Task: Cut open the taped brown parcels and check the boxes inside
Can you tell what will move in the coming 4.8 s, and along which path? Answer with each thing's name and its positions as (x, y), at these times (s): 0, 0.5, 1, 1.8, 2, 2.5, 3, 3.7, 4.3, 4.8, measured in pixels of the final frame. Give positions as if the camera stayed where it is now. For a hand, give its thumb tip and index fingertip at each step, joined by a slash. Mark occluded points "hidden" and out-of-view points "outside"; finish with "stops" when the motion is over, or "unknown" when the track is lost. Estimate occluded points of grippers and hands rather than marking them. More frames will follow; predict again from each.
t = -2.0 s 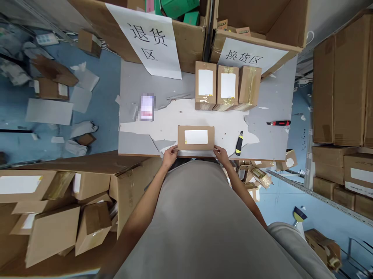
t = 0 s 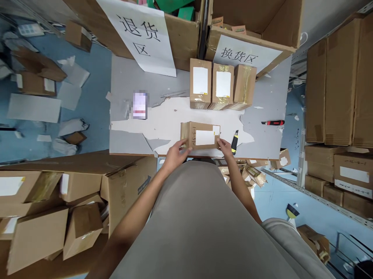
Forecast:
taped brown parcel with white labels: (201, 136) (210, 137) (197, 134) (174, 133) (178, 133) (193, 131) (192, 135) stops
brown parcel with large white label: (200, 83) (200, 83) (200, 83) (200, 83) (200, 83) (200, 83) (200, 83) (201, 83) (215, 83) (214, 81)
brown parcel with white label and yellow tape: (223, 86) (223, 86) (223, 86) (223, 86) (223, 86) (223, 86) (223, 86) (222, 85) (237, 88) (235, 87)
plain brown parcel with yellow tape: (244, 86) (244, 86) (244, 86) (244, 86) (244, 86) (244, 86) (244, 86) (244, 85) (256, 90) (255, 88)
left hand: (191, 148)/(188, 139) (213, 161)/(216, 151) (185, 146)/(182, 138) (160, 143)/(161, 136) (163, 144)/(160, 134) (178, 144)/(175, 136) (175, 134)/(173, 133) (198, 98)/(193, 93) (211, 100)/(205, 94) (173, 131)/(166, 126)
right hand: (217, 138)/(216, 139) (223, 136)/(219, 142) (213, 137)/(212, 141) (169, 160)/(164, 149) (186, 154)/(181, 142) (206, 143)/(209, 139) (209, 137)/(209, 136) (239, 99)/(243, 98) (244, 114)/(250, 113) (230, 142)/(233, 138)

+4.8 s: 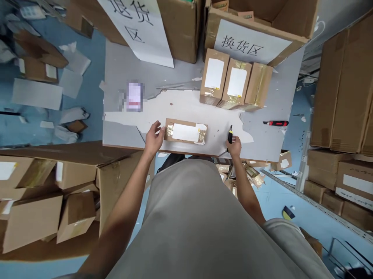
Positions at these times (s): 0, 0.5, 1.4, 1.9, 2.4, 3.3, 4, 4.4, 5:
taped brown parcel with white labels: (186, 132) (188, 134) (188, 133) (188, 132) (188, 134) (176, 134) (201, 130) (200, 130) (203, 130)
yellow and black utility knife: (230, 136) (193, 131) (182, 131) (186, 131) (207, 132) (223, 131) (220, 124) (213, 129) (188, 138)
left hand: (166, 126)/(160, 120) (170, 139)/(172, 130) (172, 139)/(175, 130) (172, 139)/(175, 130) (172, 135)/(171, 130) (158, 130)/(154, 129) (186, 130)/(185, 128) (185, 122)/(186, 121) (186, 123)/(187, 122)
right hand: (227, 141)/(231, 137) (193, 134)/(193, 127) (183, 137)/(175, 130) (186, 135)/(182, 131) (210, 137)/(205, 132) (216, 133)/(216, 135) (211, 127)/(216, 132) (209, 135)/(212, 126) (192, 146)/(195, 135)

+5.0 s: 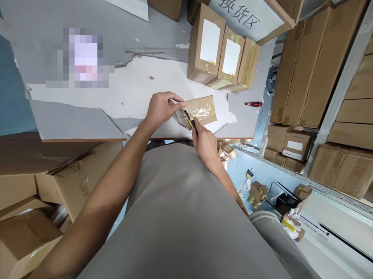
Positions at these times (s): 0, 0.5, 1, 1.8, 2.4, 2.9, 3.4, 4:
yellow and black utility knife: (190, 121) (188, 123) (187, 123) (213, 116) (215, 119) stops
left hand: (184, 104)/(183, 103) (182, 104)/(184, 106) (182, 105)/(183, 106) (193, 107)/(180, 96) (200, 108)/(191, 95) stops
right hand: (195, 129)/(194, 117) (194, 131)/(191, 121) (195, 135)/(191, 130) (213, 121)/(211, 117) (217, 122)/(212, 115) (219, 122)/(213, 115) (217, 123)/(215, 114) (218, 125)/(215, 118)

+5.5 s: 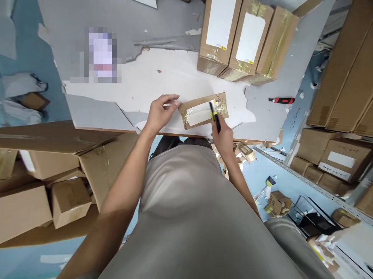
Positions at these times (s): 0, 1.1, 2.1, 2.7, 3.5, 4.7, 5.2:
yellow and black utility knife: hidden (186, 126) (233, 118) (207, 117) (210, 108) (193, 111) hidden
left hand: (179, 103)/(178, 98) (183, 105)/(186, 105) (183, 116)/(179, 102) (192, 119)/(185, 108) (190, 116)/(186, 106) (188, 117)/(186, 108) (187, 118)/(187, 108)

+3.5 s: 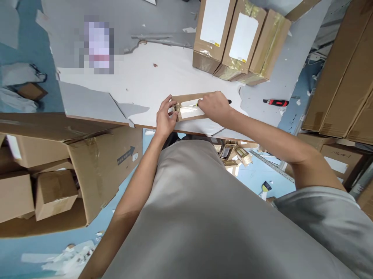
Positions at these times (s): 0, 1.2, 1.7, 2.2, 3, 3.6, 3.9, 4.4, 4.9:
taped brown parcel with white labels: (191, 107) (189, 107) (192, 107) (196, 110) (193, 111) (195, 115) (186, 112) (179, 110) (184, 111)
yellow and black utility knife: (202, 103) (184, 105) hidden hidden (196, 113) (204, 115) (218, 117) (217, 114) (217, 109)
left hand: (182, 111)/(178, 100) (180, 112)/(178, 103) (180, 113)/(179, 103) (180, 114)/(183, 102) (178, 111)/(174, 111) (177, 110)/(173, 112) (168, 106)/(164, 108) (161, 104)/(154, 100) (165, 103)/(159, 94)

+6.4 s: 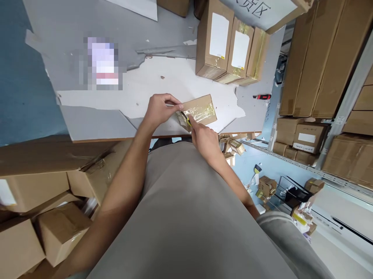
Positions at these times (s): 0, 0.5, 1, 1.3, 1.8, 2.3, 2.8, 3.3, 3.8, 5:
taped brown parcel with white labels: (198, 112) (197, 112) (198, 112) (198, 112) (194, 114) (197, 114) (198, 112) (205, 109) (199, 112) (198, 110)
yellow and black utility knife: (188, 121) (188, 125) (183, 117) (183, 118) (209, 117) (213, 115) (215, 114) (224, 111) (220, 112) (224, 112)
left hand: (184, 107)/(180, 106) (181, 106)/(181, 104) (182, 108)/(182, 108) (182, 109)/(183, 109) (175, 106)/(176, 102) (182, 118)/(183, 103) (193, 124)/(186, 100) (212, 126)/(205, 95) (216, 121)/(216, 100) (214, 119)/(220, 109)
right hand: (195, 131)/(189, 115) (195, 138)/(191, 120) (190, 134)/(188, 116) (188, 132)/(189, 118) (207, 124)/(209, 113) (212, 120)/(214, 112) (213, 117)/(215, 111) (223, 100)/(219, 106) (220, 104)/(216, 110) (225, 122)/(221, 108)

